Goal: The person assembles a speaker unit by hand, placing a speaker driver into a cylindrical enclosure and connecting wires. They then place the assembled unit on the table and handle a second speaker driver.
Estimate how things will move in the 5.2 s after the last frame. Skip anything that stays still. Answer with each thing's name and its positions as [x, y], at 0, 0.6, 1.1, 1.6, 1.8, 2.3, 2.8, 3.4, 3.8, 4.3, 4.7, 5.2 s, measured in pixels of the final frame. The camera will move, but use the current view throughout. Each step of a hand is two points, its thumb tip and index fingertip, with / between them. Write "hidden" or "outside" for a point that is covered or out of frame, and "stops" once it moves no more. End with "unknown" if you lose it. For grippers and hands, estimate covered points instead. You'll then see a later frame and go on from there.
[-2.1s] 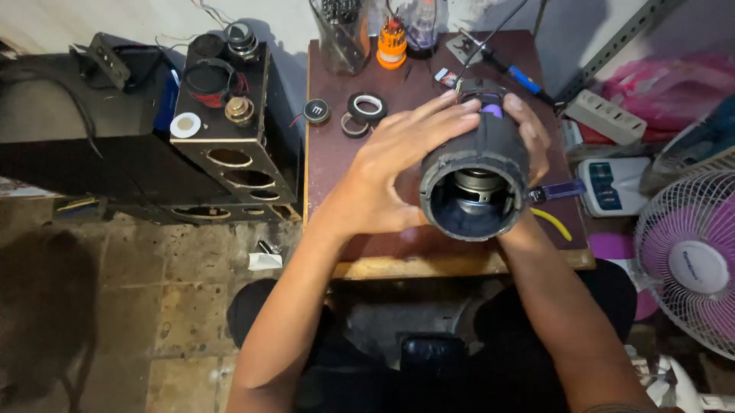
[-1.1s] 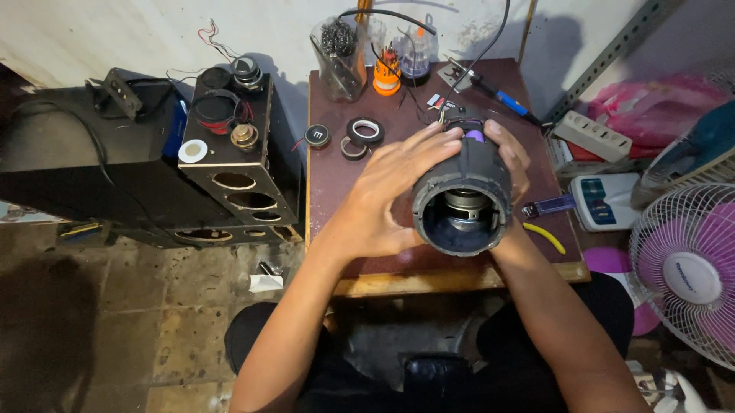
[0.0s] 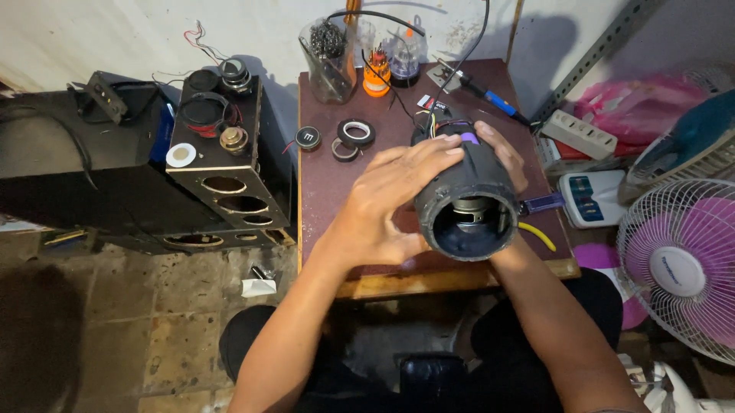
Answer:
black cylindrical speaker enclosure: [466, 193] [464, 197] [459, 183] [428, 162] [425, 161] [425, 151] [435, 151] [439, 144] [424, 144] [418, 148] [419, 150] [424, 145]
left hand: [446, 231]/[456, 157] [474, 223]/[467, 151] [485, 198]/[460, 139] [476, 189]/[400, 123] [482, 200]/[418, 127] [467, 173]/[405, 119] [469, 218]/[366, 108] [405, 173]/[361, 93] [374, 180]/[352, 111] [370, 185]/[348, 122] [370, 186]/[348, 127] [371, 185]/[347, 120]
right hand: [443, 176]/[491, 153] [465, 166]/[489, 133] [481, 168]/[483, 132] [528, 117]/[505, 86] [538, 106]/[482, 84] [517, 101]/[466, 88] [525, 99]/[482, 94] [531, 100]/[509, 89] [524, 103]/[507, 91] [523, 104]/[506, 100] [523, 105]/[504, 102] [538, 103]/[510, 85]

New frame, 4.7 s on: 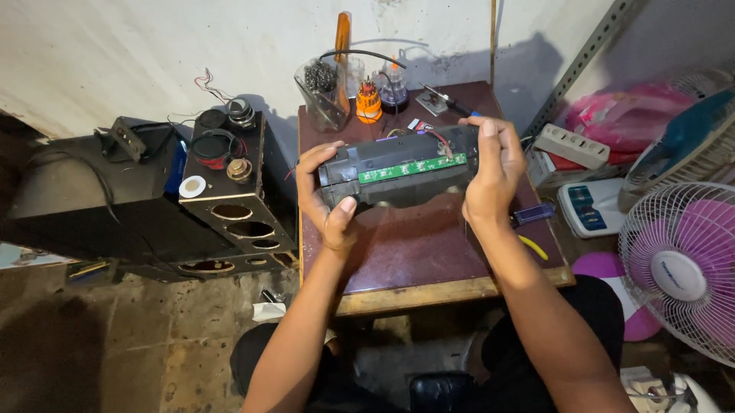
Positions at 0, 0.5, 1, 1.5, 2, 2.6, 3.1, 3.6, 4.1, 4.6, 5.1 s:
black cylindrical speaker enclosure: [399, 170] [401, 165] [416, 159] [400, 154] [396, 149] [401, 150] [387, 163] [371, 164] [354, 190] [353, 192] [354, 185]
round black wired end cap: hidden hidden hidden [469, 182] [461, 179] [464, 180] [455, 194] [454, 198] [441, 211] [426, 226] [409, 242]
left hand: [353, 204]/[333, 153] [354, 203]/[332, 147] [395, 197]/[345, 132] [352, 170]/[338, 133] [323, 142]/[334, 129] [328, 139]/[342, 129] [325, 144]/[332, 149] [292, 150]/[309, 147] [287, 156]/[326, 124] stops
right hand: [491, 124]/[475, 122] [501, 122]/[476, 107] [499, 108]/[474, 106] [480, 92]/[448, 100] [459, 126]/[456, 99] [465, 124]/[458, 104] [449, 146]/[451, 128] [404, 217]/[437, 118] [353, 242]/[404, 155] [345, 244]/[394, 156] [352, 233]/[401, 161]

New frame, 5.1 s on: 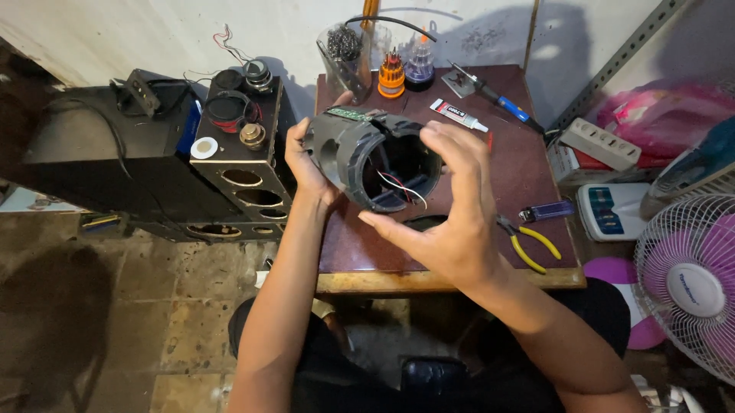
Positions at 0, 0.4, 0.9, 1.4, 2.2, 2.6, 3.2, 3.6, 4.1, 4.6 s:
black cylindrical speaker enclosure: [372, 158] [370, 156] [369, 156] [370, 157] [392, 144] [412, 142] [411, 143] [395, 153] [402, 161] [407, 156]
round black wired end cap: [425, 223] [426, 216] [423, 217] [423, 220] [444, 210] [491, 207] [467, 192] [459, 191] [468, 197] [468, 197]
left hand: [307, 120]/[352, 93] [307, 121]/[350, 93] [307, 120]/[351, 93] [306, 121]/[350, 93] [310, 124]/[346, 97] [336, 122]/[349, 109] [356, 130]/[359, 127] [328, 141]/[331, 147] [350, 142]/[349, 152] [362, 134]/[358, 152]
right hand: [365, 208]/[427, 135] [363, 210]/[395, 173] [361, 209]/[388, 173] [361, 214]/[391, 169] [430, 191]/[476, 101] [473, 176]/[489, 109] [475, 165]/[471, 118] [456, 166]/[454, 122] [459, 167]/[450, 136] [460, 160]/[455, 139]

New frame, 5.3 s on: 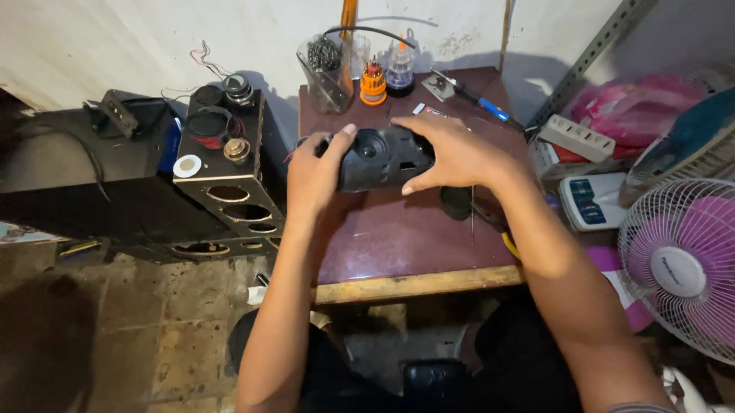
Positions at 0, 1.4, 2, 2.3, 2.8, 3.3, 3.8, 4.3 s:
black cylindrical speaker enclosure: [377, 158] [405, 138] [416, 144] [433, 159] [418, 155] [409, 153] [433, 163] [403, 137]
left hand: [358, 128]/[345, 139] [420, 177]/[375, 89] [430, 193]/[390, 105] [453, 205]/[411, 130] [434, 207]/[396, 129] [422, 201]/[383, 124] [453, 213]/[408, 139] [422, 165]/[367, 96]
right hand: [407, 196]/[395, 122] [432, 182]/[425, 109] [439, 178]/[422, 108] [444, 188]/[425, 115] [440, 182]/[419, 114] [441, 180]/[409, 115] [449, 186]/[419, 119] [439, 170]/[405, 107]

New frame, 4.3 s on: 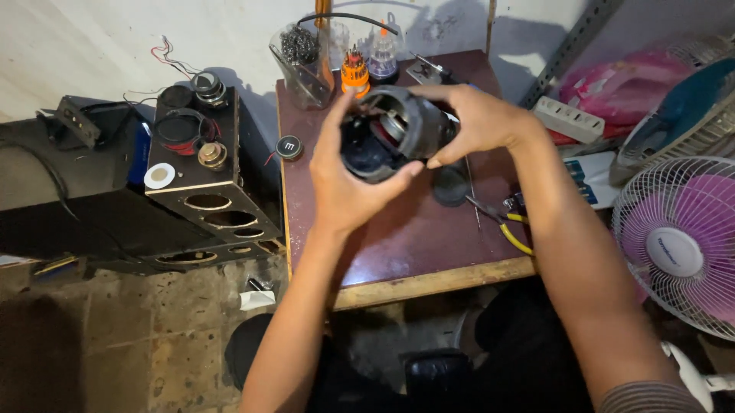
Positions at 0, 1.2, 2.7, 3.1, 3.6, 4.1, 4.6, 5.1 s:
black cylindrical speaker enclosure: [393, 133] [399, 146] [452, 153] [456, 153] [446, 164] [446, 170] [452, 176] [452, 182]
left hand: [415, 164]/[350, 91] [411, 204]/[362, 133] [440, 210]/[396, 159] [439, 218]/[404, 174] [433, 221]/[412, 182] [436, 237]/[428, 194] [425, 236]/[435, 207] [404, 233]/[434, 208]
right hand: [433, 165]/[392, 99] [443, 171]/[404, 98] [462, 176]/[445, 100] [469, 176]/[453, 99] [451, 184]/[448, 106] [446, 164]/[449, 127] [455, 172]/[462, 141] [458, 175]/[464, 145]

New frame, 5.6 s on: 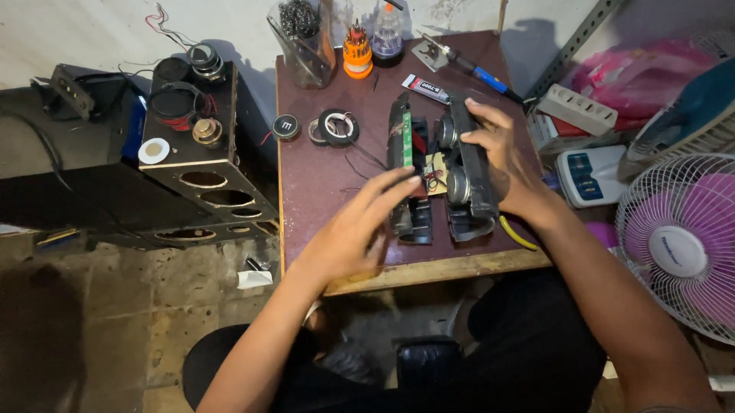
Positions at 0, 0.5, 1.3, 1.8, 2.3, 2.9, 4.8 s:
black cylindrical speaker enclosure: [446, 170] [442, 167] [432, 165] [431, 165] [432, 163] [434, 165] [437, 158]
left hand: [381, 223]/[419, 178] [398, 155]/[387, 154] [418, 159]/[391, 146] [416, 157]/[391, 144] [418, 158]/[394, 146] [426, 159]/[398, 149] unknown
right hand: [450, 176]/[461, 139] [451, 173]/[463, 144] [465, 187]/[443, 155] [472, 179]/[462, 139] [426, 164]/[467, 116] [414, 172]/[466, 123] [430, 161]/[473, 115]

